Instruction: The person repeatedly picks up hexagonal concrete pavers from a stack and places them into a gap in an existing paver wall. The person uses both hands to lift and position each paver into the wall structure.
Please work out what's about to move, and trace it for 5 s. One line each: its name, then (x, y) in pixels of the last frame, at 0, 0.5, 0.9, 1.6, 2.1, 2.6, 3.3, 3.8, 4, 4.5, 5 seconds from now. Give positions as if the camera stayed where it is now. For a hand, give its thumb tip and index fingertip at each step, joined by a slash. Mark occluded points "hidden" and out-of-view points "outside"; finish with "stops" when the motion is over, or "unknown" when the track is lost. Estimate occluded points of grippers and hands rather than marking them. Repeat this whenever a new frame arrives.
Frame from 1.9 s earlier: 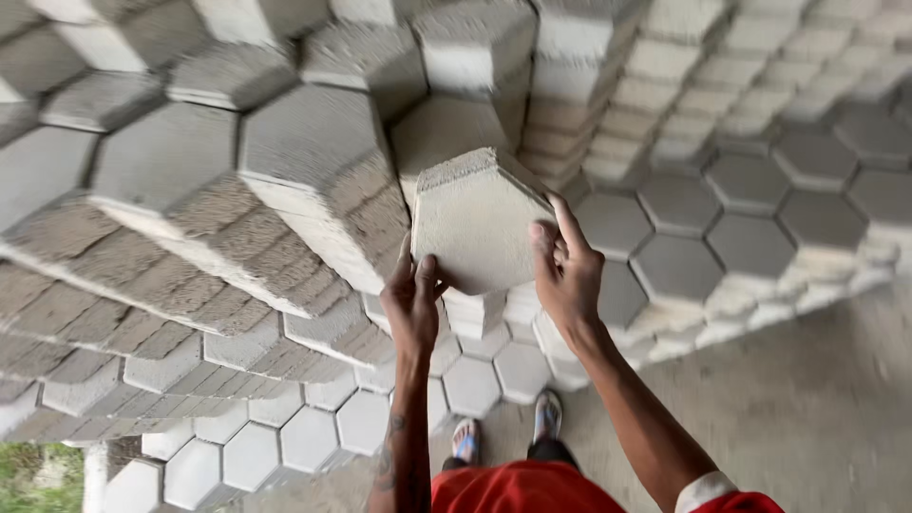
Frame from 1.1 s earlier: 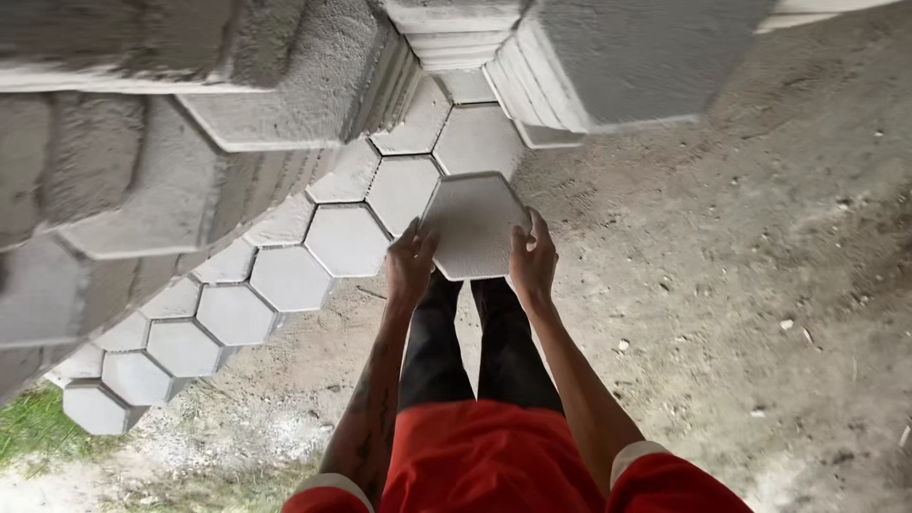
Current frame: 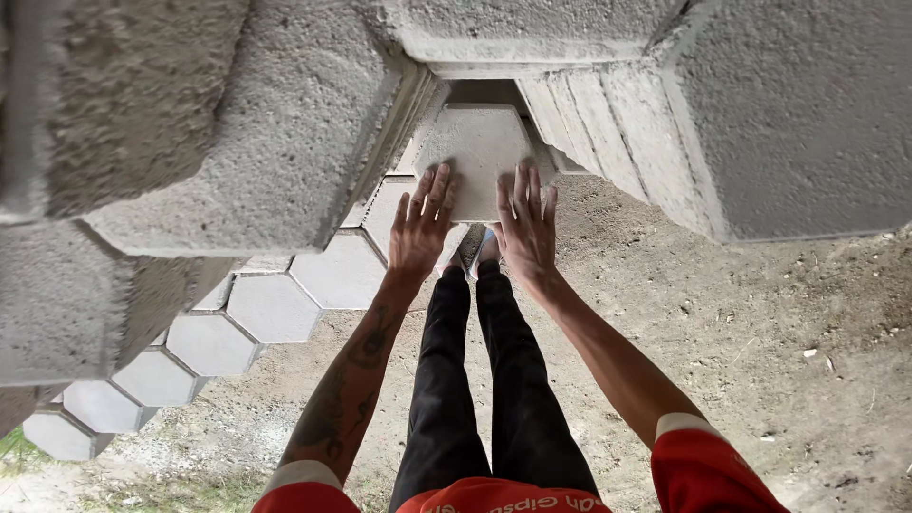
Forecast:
gray hexagonal concrete paver: (473, 161) (474, 142) (472, 131) (472, 131) (472, 131) (472, 131) (472, 131) (472, 131) (472, 131) (472, 131) hidden
gray hexagonal concrete paver: hidden hidden hidden hidden hidden hidden hidden hidden outside (493, 263) (476, 183)
left hand: (455, 220)/(457, 179) (457, 197)/(456, 163) (437, 233)/(421, 190) unknown
right hand: (491, 221)/(498, 177) (496, 200)/(502, 156) (508, 258)/(526, 226) unknown

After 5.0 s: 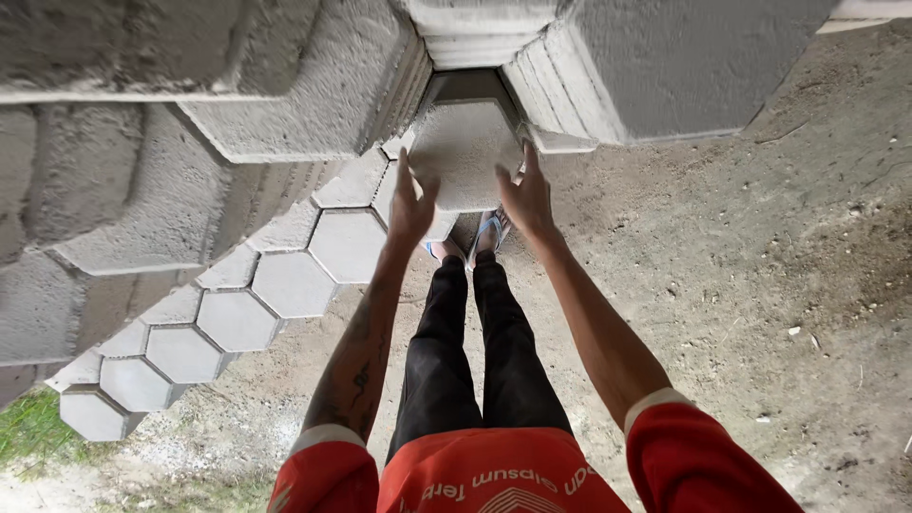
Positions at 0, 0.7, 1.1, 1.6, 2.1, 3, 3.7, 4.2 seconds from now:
gray hexagonal concrete paver: (465, 155) (470, 129) (471, 136) (474, 134) (464, 144) stops
gray hexagonal concrete paver: hidden hidden hidden hidden outside outside outside (146, 85)
left hand: (438, 177)/(404, 150) (450, 182)/(443, 145) (455, 192)/(447, 156) (448, 185)/(447, 156) (410, 239)/(390, 218) unknown
right hand: (492, 170)/(520, 139) (489, 188)/(482, 145) (493, 194)/(486, 152) (481, 197)/(523, 157) (500, 246)/(514, 227) unknown

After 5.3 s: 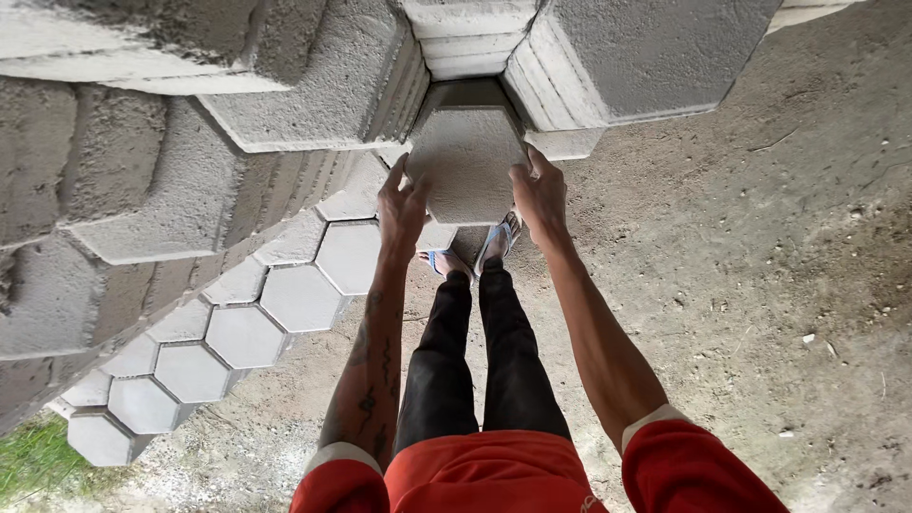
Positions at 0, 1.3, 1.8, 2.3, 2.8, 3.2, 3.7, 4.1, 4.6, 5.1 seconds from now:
gray hexagonal concrete paver: (467, 164) (469, 133) (461, 159) (461, 159) (461, 159) (461, 159) (461, 159) (461, 159) hidden hidden
gray hexagonal concrete paver: hidden hidden hidden hidden hidden hidden (143, 211) (496, 259) (477, 161) (477, 168)
left hand: (434, 175)/(411, 152) (454, 197)/(443, 155) (399, 224)/(386, 195) outside unknown
right hand: (516, 172)/(522, 146) (495, 196)/(496, 155) (499, 236)/(493, 205) unknown

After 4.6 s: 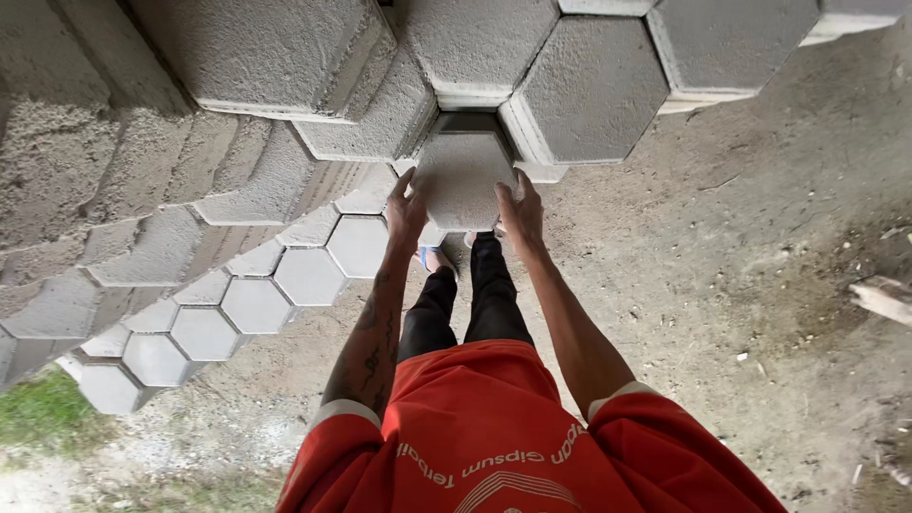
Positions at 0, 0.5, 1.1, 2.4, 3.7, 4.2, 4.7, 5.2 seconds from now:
gray hexagonal concrete paver: (465, 180) (465, 184) (468, 158) (460, 157) (460, 157) (460, 157) hidden hidden
gray hexagonal concrete paver: (256, 40) (256, 40) (256, 40) (232, 87) (481, 233) (476, 215) (476, 209) (484, 178)
left hand: (420, 182)/(416, 165) (444, 235)/(436, 192) (440, 211)/(436, 164) (228, 165)/(189, 140) (431, 232)/(420, 205) (421, 233)/(408, 191) (454, 255)/(453, 213) (453, 223)/(458, 178)
right hand: (493, 184)/(512, 169) (478, 235)/(472, 194) (482, 210)/(475, 172) (327, 192)/(355, 175) (518, 232)/(538, 213) (500, 228)/(533, 192) (489, 250)/(495, 216) (495, 219)/(495, 182)

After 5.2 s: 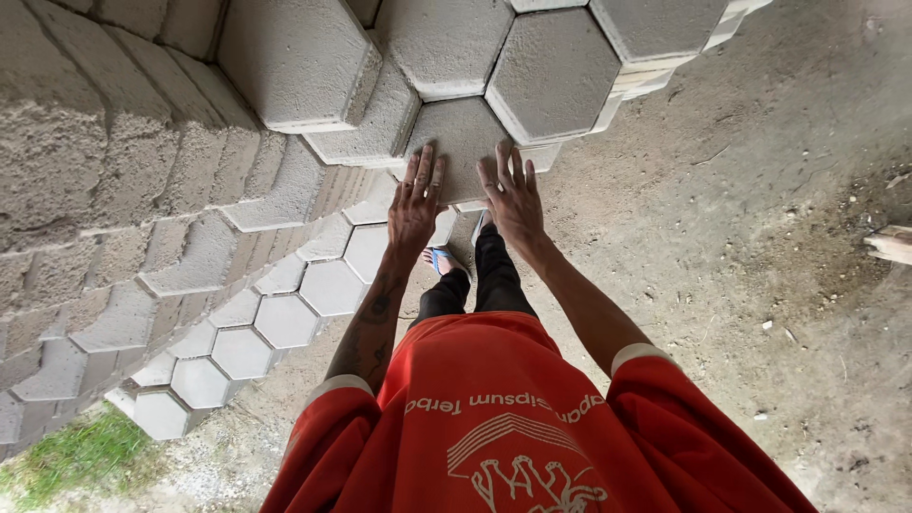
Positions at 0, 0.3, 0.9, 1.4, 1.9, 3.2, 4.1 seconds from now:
gray hexagonal concrete paver: (460, 151) (455, 162) (413, 176) (413, 176) (413, 176) hidden hidden
gray hexagonal concrete paver: (292, 60) (292, 60) (292, 60) (308, 98) (330, 114) (463, 165) (450, 159)
left hand: (446, 205)/(443, 160) (440, 211)/(443, 162) (393, 204)/(385, 189) (305, 160)/(294, 156) (314, 165)/(288, 156) (447, 225)/(451, 184) (430, 226)/(421, 186)
right hand: (483, 198)/(477, 163) (482, 205)/(477, 171) (385, 85)/(392, 44) (355, 160)/(375, 166) (348, 70)/(366, 44) (490, 219)/(481, 181) (488, 212)/(478, 173)

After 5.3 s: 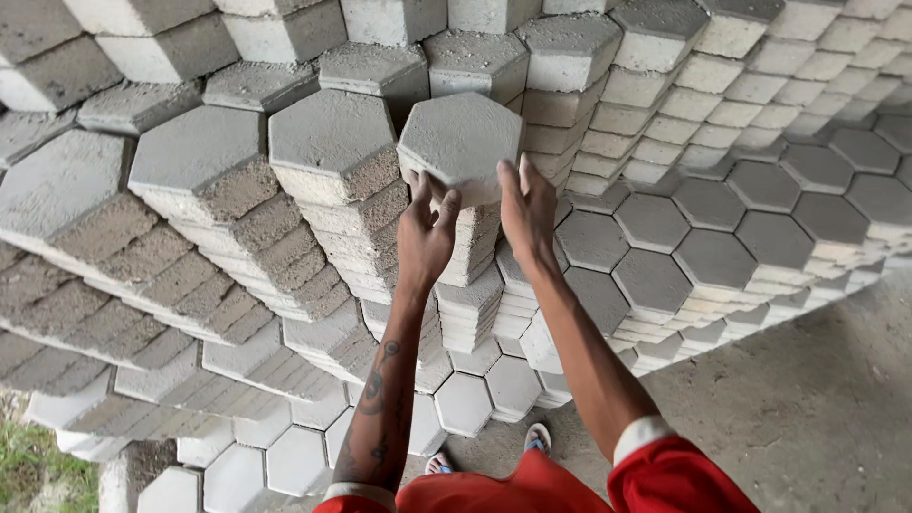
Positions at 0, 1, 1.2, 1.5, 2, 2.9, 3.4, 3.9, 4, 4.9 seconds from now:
gray hexagonal concrete paver: (460, 138) (473, 154) (474, 155) (475, 181) (526, 370) (507, 365) (507, 358) (503, 365) (505, 362) (497, 343)
left hand: (456, 191)/(423, 173) (453, 180)/(423, 187) (450, 186)/(426, 188) (433, 218)/(408, 197) (496, 382)/(480, 355) (488, 369)/(481, 356) (482, 362)/(485, 363) (476, 377)/(474, 375) (483, 374)/(478, 370) (448, 295)/(450, 287)
right hand: (506, 157)/(519, 154) (508, 117)/(502, 119) (506, 120)/(506, 109) (521, 178)/(537, 143) (559, 385)/(575, 371) (522, 376)/(535, 369) (527, 371)/(521, 372) (527, 379)/(525, 378) (525, 377)/(523, 378) (516, 208)/(517, 206)

